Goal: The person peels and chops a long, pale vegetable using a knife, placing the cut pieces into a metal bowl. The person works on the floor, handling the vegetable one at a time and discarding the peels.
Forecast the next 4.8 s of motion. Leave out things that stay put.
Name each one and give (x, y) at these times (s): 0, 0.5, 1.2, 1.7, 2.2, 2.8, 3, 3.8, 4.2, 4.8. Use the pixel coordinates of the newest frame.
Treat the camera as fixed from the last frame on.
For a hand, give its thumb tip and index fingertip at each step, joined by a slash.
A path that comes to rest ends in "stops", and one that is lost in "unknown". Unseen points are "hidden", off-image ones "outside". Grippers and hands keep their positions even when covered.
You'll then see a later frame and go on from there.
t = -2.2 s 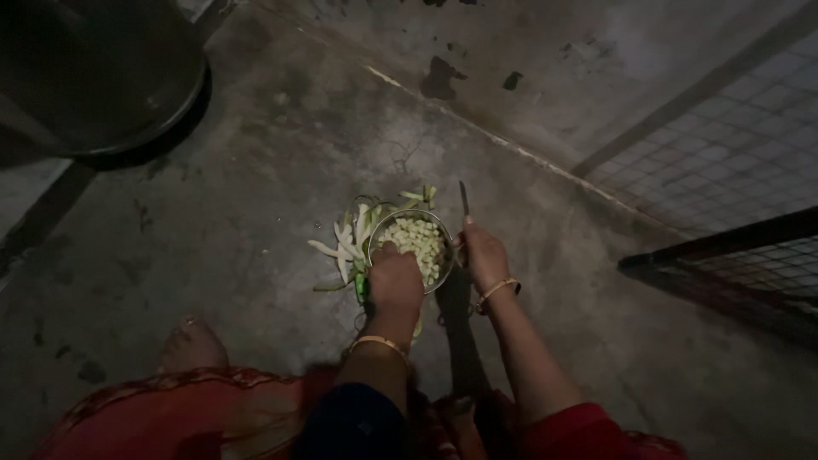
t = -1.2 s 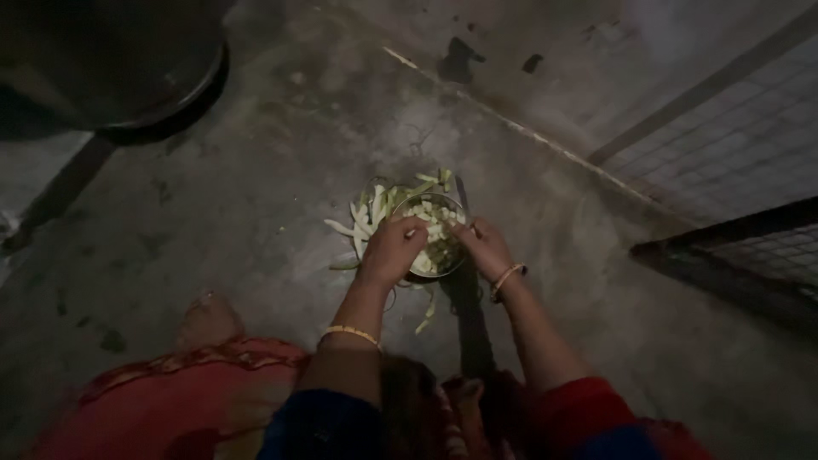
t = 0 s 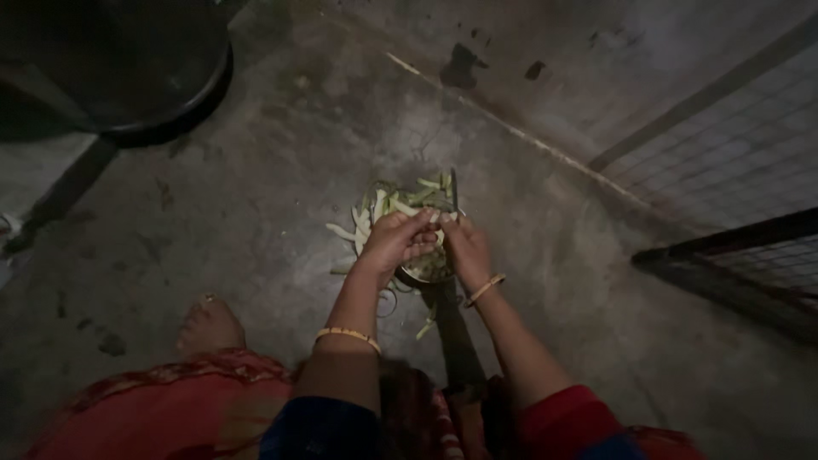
small dark-bladed knife: (454, 198) (446, 201) (446, 193) (442, 196) (443, 189) (441, 193) (435, 193) (437, 190) (433, 195) (440, 188)

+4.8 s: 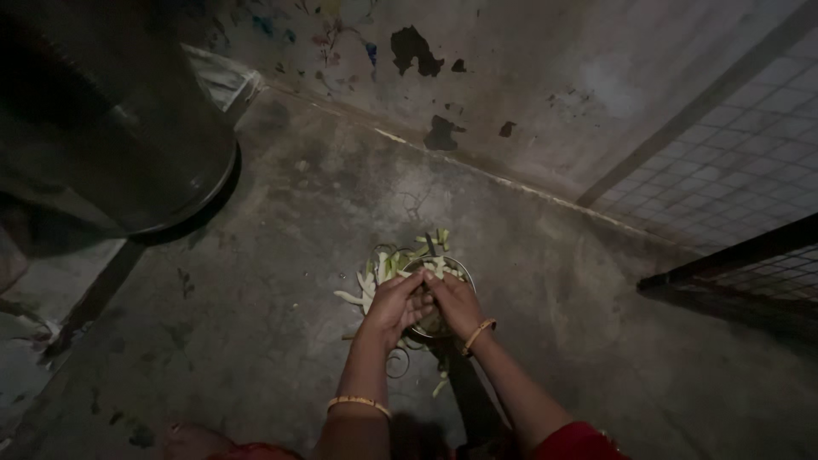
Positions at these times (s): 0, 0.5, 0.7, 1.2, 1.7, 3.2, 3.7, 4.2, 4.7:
small dark-bladed knife: (431, 250) (426, 256) (421, 259) (426, 253) (426, 256) (433, 258) (452, 270) (429, 263) (431, 258)
left hand: (420, 269)/(425, 280) (421, 268)/(421, 281) (418, 269)/(426, 279) (417, 272)/(426, 276) (416, 272)/(426, 275) (387, 272)/(398, 267) (396, 268)/(403, 263) (414, 278)/(425, 276) (422, 275)/(434, 276)
right hand: (429, 274)/(420, 284) (429, 275)/(423, 295) (428, 274)/(421, 288) (427, 274)/(421, 292) (425, 277)/(423, 297) (455, 267)/(450, 278) (448, 273)/(470, 287) (426, 284)/(433, 300) (431, 279)/(421, 289)

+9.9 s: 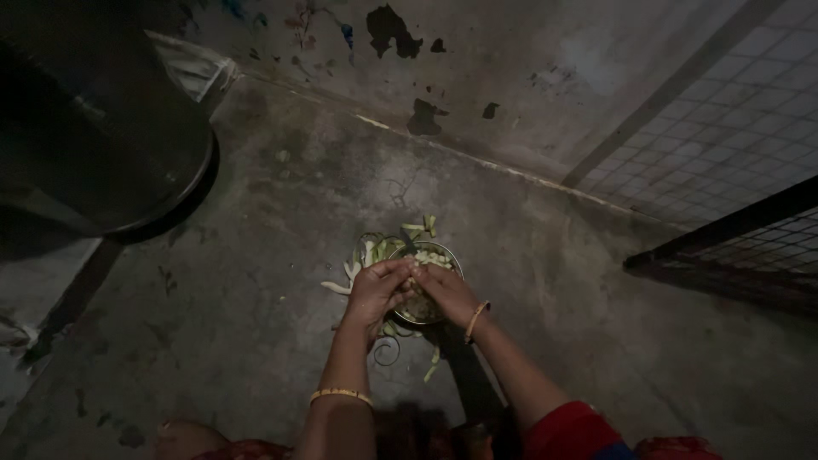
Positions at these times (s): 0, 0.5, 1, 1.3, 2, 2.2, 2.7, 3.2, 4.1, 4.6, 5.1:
small dark-bladed knife: (409, 244) (410, 248) (412, 258) (431, 246) (477, 218) (480, 216) (475, 217) (463, 227) (470, 211) (475, 200) (497, 198)
long peeled pale vegetable: hidden hidden hidden hidden hidden hidden hidden (421, 276) (419, 226) (430, 227) (446, 214)
left hand: (407, 266)/(415, 262) (413, 266)/(415, 263) (413, 255)/(421, 264) (406, 252)/(411, 253) (418, 327)/(411, 313) (415, 320)/(406, 311) (413, 305)/(409, 295) (408, 282)/(402, 279) (430, 251)/(426, 241) (430, 237)/(428, 212) (451, 225)/(449, 195)
right hand: (418, 270)/(410, 280) (424, 266)/(413, 281) (425, 261)/(419, 290) (441, 259)/(439, 297) (487, 227)/(472, 260) (490, 226)/(474, 258) (483, 229)/(469, 259) (456, 258)/(459, 262) (430, 268)/(434, 264) (484, 217)/(466, 223) (505, 208)/(488, 215)

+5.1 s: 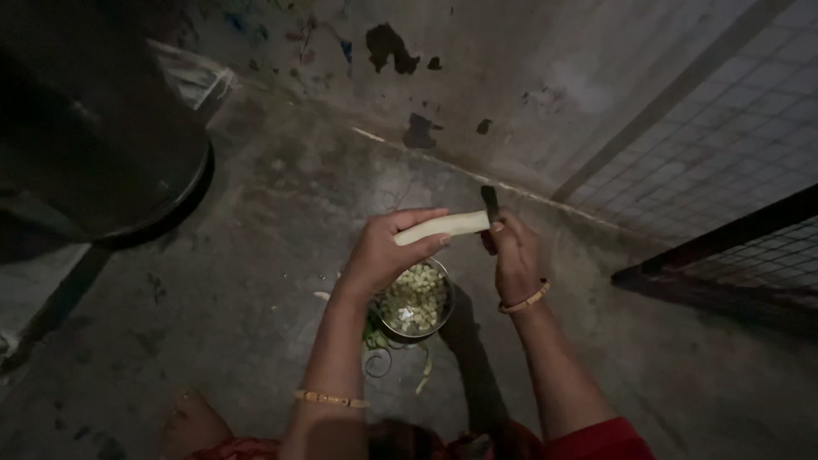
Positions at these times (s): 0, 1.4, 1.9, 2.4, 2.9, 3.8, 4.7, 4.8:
small dark-bladed knife: (491, 213) (473, 212) (443, 227) hidden hidden (433, 256) (454, 235) (477, 214)
long peeled pale vegetable: (442, 229) (465, 226) (485, 226) (435, 238) (421, 231) (392, 259) (421, 231) (426, 226)
left hand: (447, 239)/(445, 211) (473, 238)/(469, 210) (501, 242)/(490, 206) (417, 218)/(420, 230) (415, 217)/(431, 221) (400, 262)/(408, 264) (421, 246)/(420, 236) (426, 236)/(426, 222)
right hand: (498, 223)/(482, 230) (486, 231)/(470, 227) (464, 240)/(448, 235) (440, 246)/(425, 259) (423, 257)/(431, 287) (418, 284)/(426, 290) (431, 258)/(437, 258) (454, 236)/(458, 239)

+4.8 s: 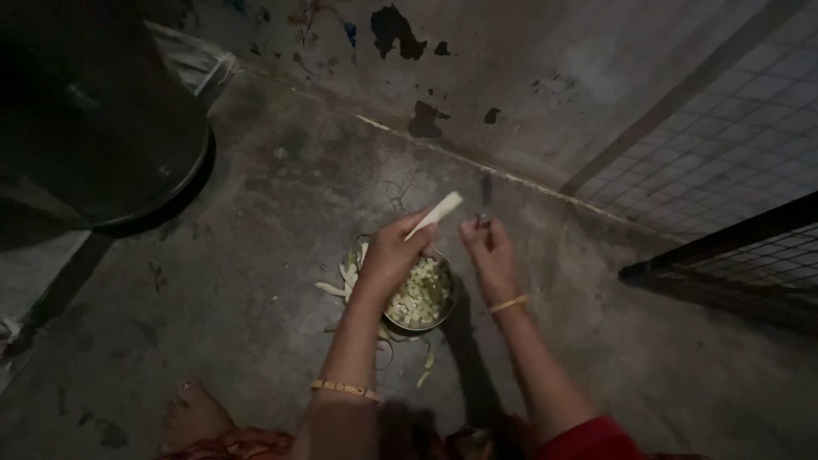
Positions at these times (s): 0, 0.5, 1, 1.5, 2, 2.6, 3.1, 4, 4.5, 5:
small dark-bladed knife: (486, 204) (510, 197) (510, 199) (497, 198) (478, 204) (452, 189) (425, 202) (418, 219) (404, 251) (408, 297)
long peeled pale vegetable: (433, 216) (462, 219) (478, 216) (483, 213) (488, 211) (464, 197) (455, 193) (437, 212) (421, 237) (401, 273)
left hand: (434, 227)/(433, 212) (459, 227)/(470, 210) (477, 222)/(492, 205) (485, 222)/(493, 199) (492, 221)/(505, 198) (416, 161)/(468, 160) (378, 169)/(454, 152) (430, 200)/(426, 185) (414, 229)/(408, 221) (400, 278)/(397, 268)
right hand: (462, 227)/(466, 230) (481, 218)/(490, 216) (500, 218)/(496, 213) (502, 216)/(487, 222) (489, 222)/(472, 225) (451, 220)/(442, 230) (428, 231)/(419, 220) (421, 247)/(410, 260) (420, 266)/(416, 287) (426, 289)/(434, 327)

